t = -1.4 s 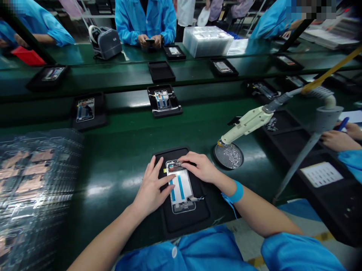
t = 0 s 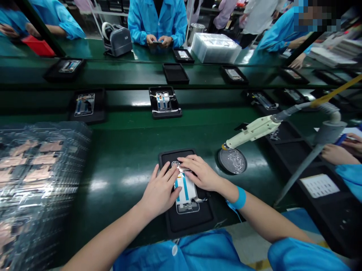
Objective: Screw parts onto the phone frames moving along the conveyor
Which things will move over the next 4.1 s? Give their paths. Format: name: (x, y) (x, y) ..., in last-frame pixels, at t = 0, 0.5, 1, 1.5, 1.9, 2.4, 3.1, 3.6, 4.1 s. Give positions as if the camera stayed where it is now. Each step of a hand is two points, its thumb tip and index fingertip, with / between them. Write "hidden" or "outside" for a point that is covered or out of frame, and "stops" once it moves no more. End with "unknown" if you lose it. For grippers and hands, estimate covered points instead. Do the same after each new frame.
pale green electric screwdriver: (255, 130) (255, 130) (259, 125) (266, 133) (266, 134) (266, 134) (236, 145) (219, 150) (216, 152)
small copper and black cover plate: (178, 166) (181, 165) (196, 163) stops
left hand: (179, 186)/(181, 170) (175, 178)/(178, 165) (188, 169)/(190, 159) (190, 168)/(192, 161) (191, 169)/(193, 161) (191, 169)/(192, 161) (195, 177)/(199, 167) (196, 178)/(198, 170) (196, 178)/(196, 173)
right hand: (187, 171)/(179, 166) (184, 179)/(177, 170) (244, 126)/(263, 116) (248, 130)/(253, 125) (249, 129)/(255, 126) (248, 130)/(254, 126) (220, 143)/(226, 136) (202, 150)/(205, 142) (198, 151)/(203, 144)

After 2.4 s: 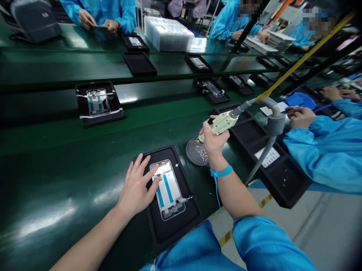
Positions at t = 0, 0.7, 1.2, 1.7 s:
pale green electric screwdriver: (221, 124) (182, 150) (161, 163) (157, 166)
left hand: (157, 177)/(159, 166) (162, 185)/(166, 172) (163, 185)/(165, 175) (164, 185)/(164, 179)
right hand: (205, 122)/(210, 118) (173, 147)/(179, 137) (156, 159)/(157, 149) (152, 162)/(155, 152)

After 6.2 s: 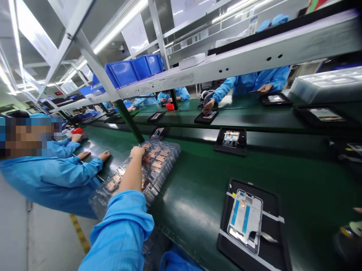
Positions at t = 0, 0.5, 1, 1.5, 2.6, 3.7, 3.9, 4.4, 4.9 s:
small copper and black cover plate: hidden (141, 144) (253, 207) (264, 191) (268, 192) (253, 213) (252, 214) (252, 212) (252, 211)

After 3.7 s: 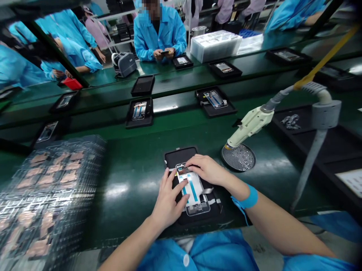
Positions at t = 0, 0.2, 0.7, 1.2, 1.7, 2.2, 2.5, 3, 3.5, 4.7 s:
pale green electric screwdriver: (249, 125) (249, 125) (249, 125) (249, 125) (249, 125) (262, 116) (266, 123) (268, 124) (265, 124) (204, 140)
small copper and black cover plate: (184, 169) (184, 170) (183, 168) (183, 168) (185, 168) (199, 158) stops
left hand: (185, 194)/(187, 181) (184, 194)/(185, 179) (187, 195)/(185, 172) (185, 176)/(185, 164) (185, 177)/(184, 165) (193, 166)/(193, 156) (196, 166)/(196, 155) (197, 167)/(197, 155) (197, 166)/(197, 155) (200, 171)/(204, 163)
right hand: (190, 167)/(185, 168) (189, 167)/(185, 169) (192, 183)/(184, 171) (191, 185)/(183, 171) (191, 186)/(183, 171) (241, 116)/(254, 106) (246, 120)/(252, 117) (248, 120)/(256, 117) (247, 120)/(255, 117) (194, 140)/(198, 133)

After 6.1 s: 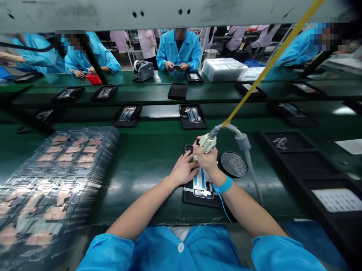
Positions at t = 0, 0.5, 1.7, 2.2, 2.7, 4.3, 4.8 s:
pale green electric screwdriver: (206, 145) hidden (208, 145) (206, 145) (224, 141) hidden (238, 143)
white-taped black tray with phone frame: (201, 178) (201, 178) (201, 178) (201, 178) (199, 180) (137, 110) (137, 110)
black tray with phone frame: (193, 116) (193, 116) (193, 116) (193, 116) (193, 116) (191, 163) (190, 180)
left hand: (199, 170)/(200, 167) (188, 178)/(183, 173) (188, 176)/(183, 179) (187, 175)/(183, 179) (178, 174)/(175, 179) (173, 189)/(176, 188) (186, 215)/(188, 202)

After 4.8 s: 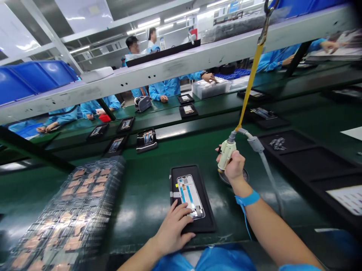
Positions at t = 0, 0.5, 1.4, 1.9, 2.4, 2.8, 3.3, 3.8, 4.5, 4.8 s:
pale green electric screwdriver: (226, 154) (231, 146) stops
small copper and black cover plate: hidden hidden hidden (153, 164) (185, 180) (189, 166) (187, 162) (189, 164) (187, 175) (186, 183)
left hand: (193, 237)/(195, 222) (134, 213)/(137, 208) unknown
right hand: (236, 151)/(220, 149) (206, 172)/(205, 164) (191, 169)/(189, 170) (192, 170)/(188, 168) (191, 184)/(189, 181) (190, 168)/(191, 168) (190, 166)/(190, 168) (193, 166)/(192, 167) (192, 174)/(190, 175) (191, 180)/(188, 181)

